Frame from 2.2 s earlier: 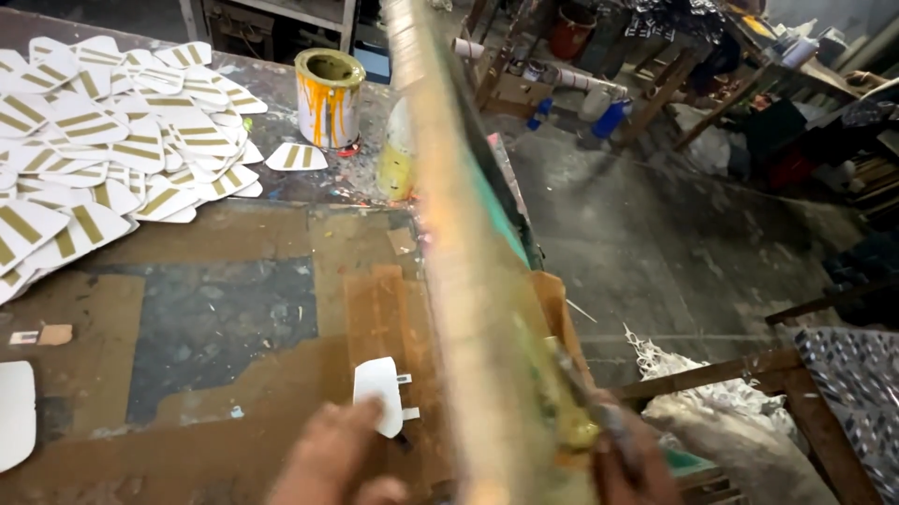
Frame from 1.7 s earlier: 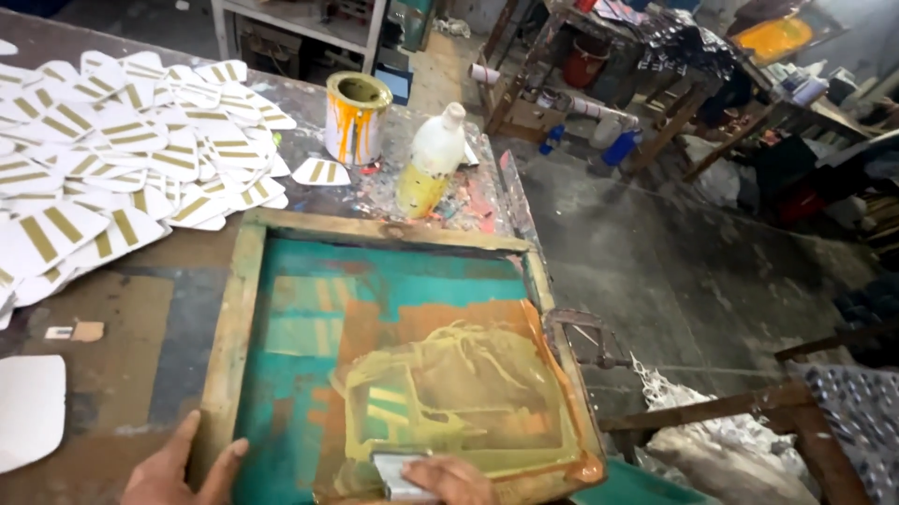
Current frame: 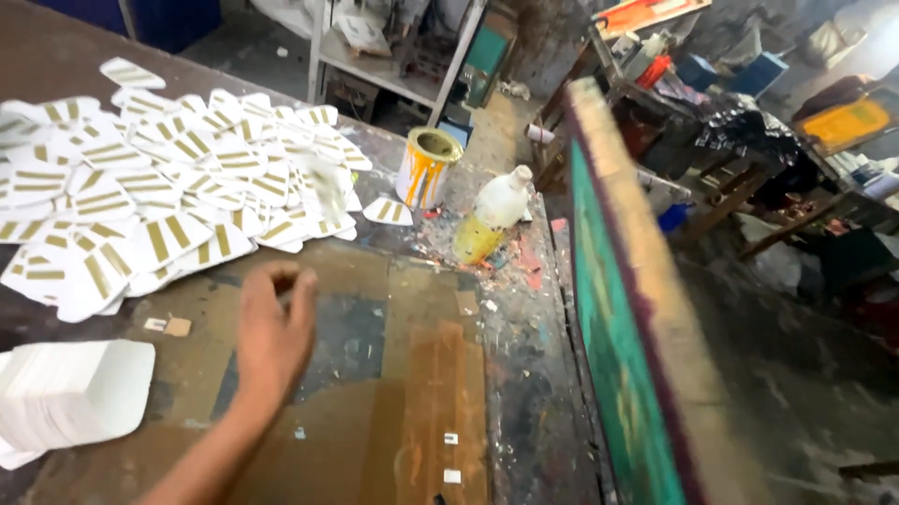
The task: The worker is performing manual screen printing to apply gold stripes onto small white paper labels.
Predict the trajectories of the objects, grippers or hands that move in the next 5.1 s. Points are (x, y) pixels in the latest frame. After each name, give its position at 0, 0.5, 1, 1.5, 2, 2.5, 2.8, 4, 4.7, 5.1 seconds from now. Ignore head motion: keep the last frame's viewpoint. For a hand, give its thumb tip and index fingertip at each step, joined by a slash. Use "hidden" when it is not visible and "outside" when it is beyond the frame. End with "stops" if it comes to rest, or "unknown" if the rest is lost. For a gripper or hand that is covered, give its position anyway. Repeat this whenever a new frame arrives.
wooden screen printing frame with green mesh: hidden (454, 394) (406, 308) stops
stack of blank white labels: (77, 393) (77, 393) (101, 382) (157, 359) (228, 395) (216, 406) (226, 392) (212, 409) (215, 416) (240, 408)
stack of blank white labels: hidden hidden hidden outside outside outside outside (53, 323) (148, 357) (175, 358)
left hand: (319, 289)/(310, 288) (302, 446)/(273, 419) (78, 421)/outside (153, 403)/(30, 389) (224, 436)/(126, 388) (14, 416)/outside outside (82, 377)/(44, 297) (157, 425)/(125, 367) (192, 404)/(160, 354)

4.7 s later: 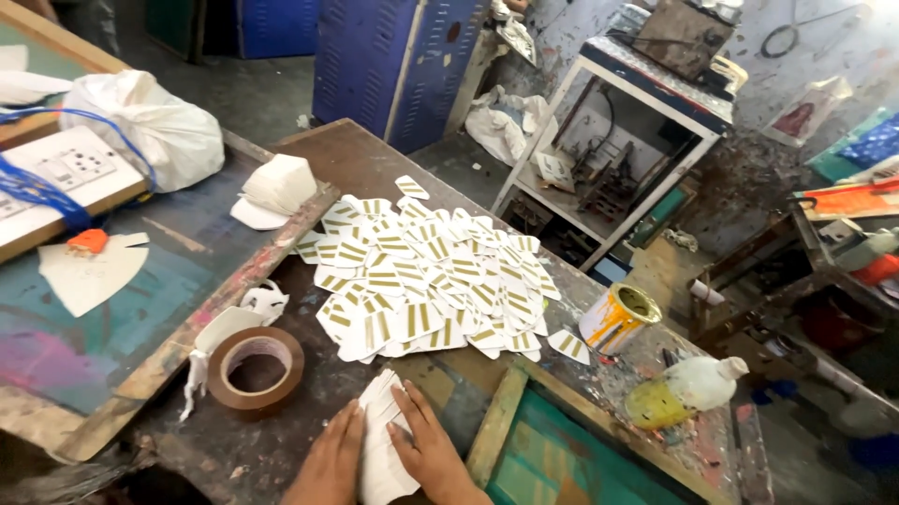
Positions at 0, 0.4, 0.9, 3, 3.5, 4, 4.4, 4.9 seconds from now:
stack of blank white labels: (384, 410) (396, 417) (384, 434) (380, 415) (385, 467) hidden hidden hidden
stack of blank white labels: (275, 191) (275, 191) (275, 191) (306, 194) (379, 407) (370, 426) (326, 405) (307, 408)
left hand: (357, 465)/(359, 408) (383, 458)/(379, 405) (241, 321)/(221, 291) (319, 219)/(272, 161) (366, 452)/(378, 363) (379, 481)/(365, 385) (382, 479)/(384, 407) (410, 471)/(390, 410)
right hand: (391, 431)/(396, 391) (397, 433)/(395, 400) (400, 437)/(399, 403) (402, 445)/(393, 434) (399, 484)/(386, 448) (408, 494)/(411, 443) (406, 446)/(420, 397) outside

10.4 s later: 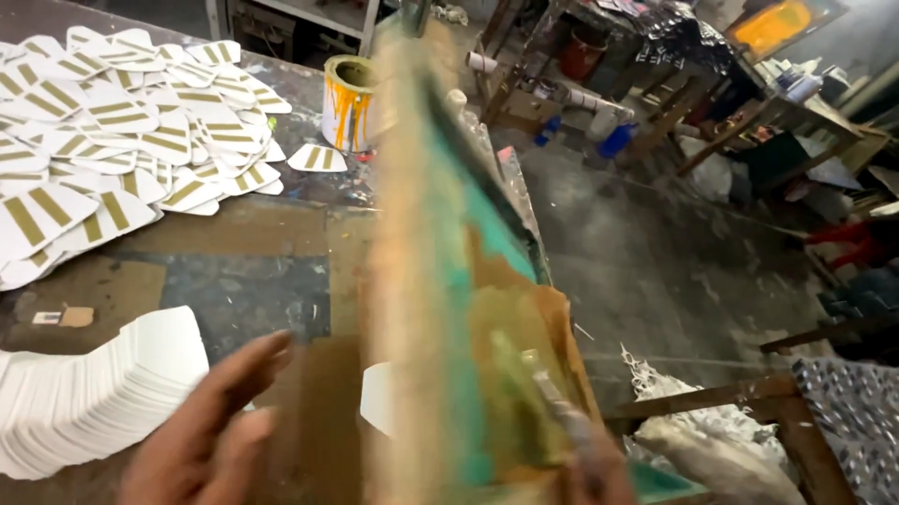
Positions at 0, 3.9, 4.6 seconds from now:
wooden screen printing frame with green mesh: hidden (487, 302) (403, 347)
small squeegee: hidden (589, 421) (387, 398)
left hand: (268, 414)/(262, 346) (382, 460)/(355, 375) (237, 445)/(189, 402)

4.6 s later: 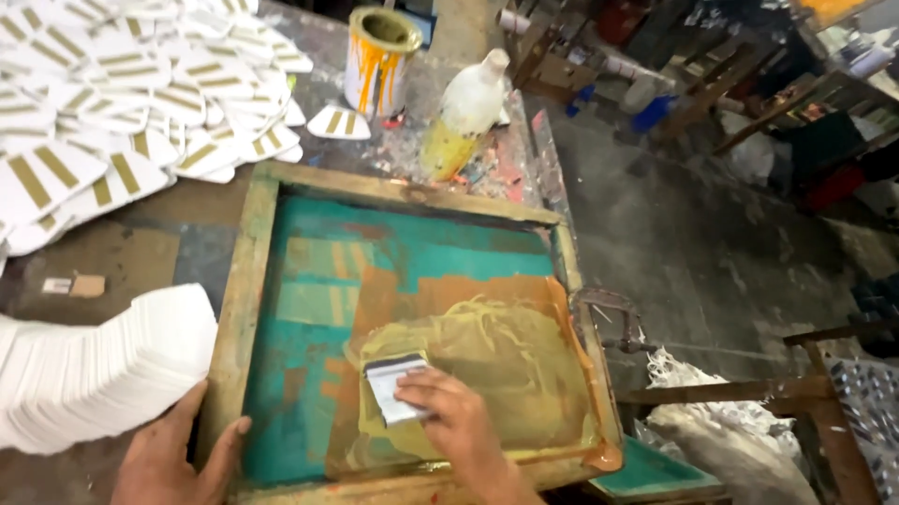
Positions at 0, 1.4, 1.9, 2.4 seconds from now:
wooden screen printing frame with green mesh: (414, 337) hidden hidden (481, 290)
small squeegee: (398, 389) hidden hidden (584, 420)
white paper label: hidden (172, 320) (390, 354) hidden
left hand: (245, 430)/(197, 386) (255, 367)/(200, 330) (436, 444)/(410, 369) (357, 448)/(333, 363)

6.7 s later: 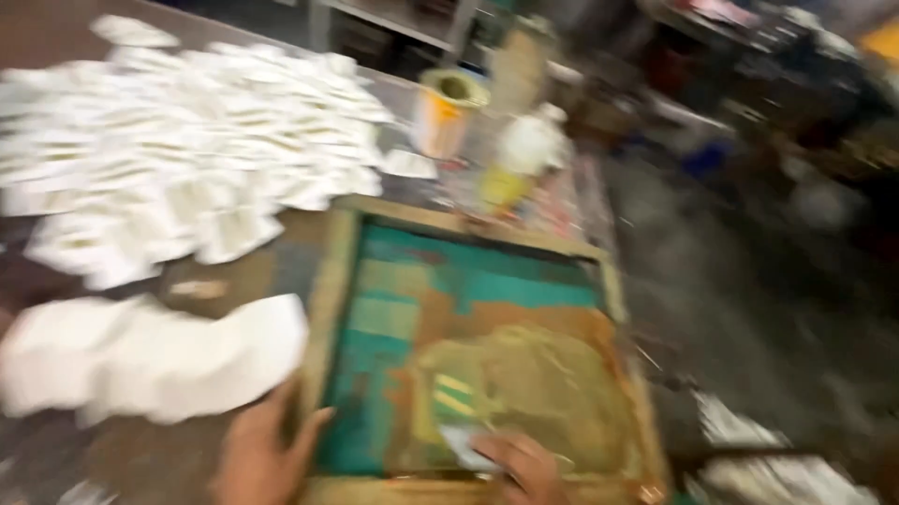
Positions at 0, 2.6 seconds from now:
wooden screen printing frame with green mesh: (471, 358) (559, 320)
small squeegee: (471, 446) (657, 454)
left hand: (324, 415)/(292, 379) (445, 476)/(433, 391)
right hand: (510, 476)/(481, 446) (649, 501)/(661, 473)

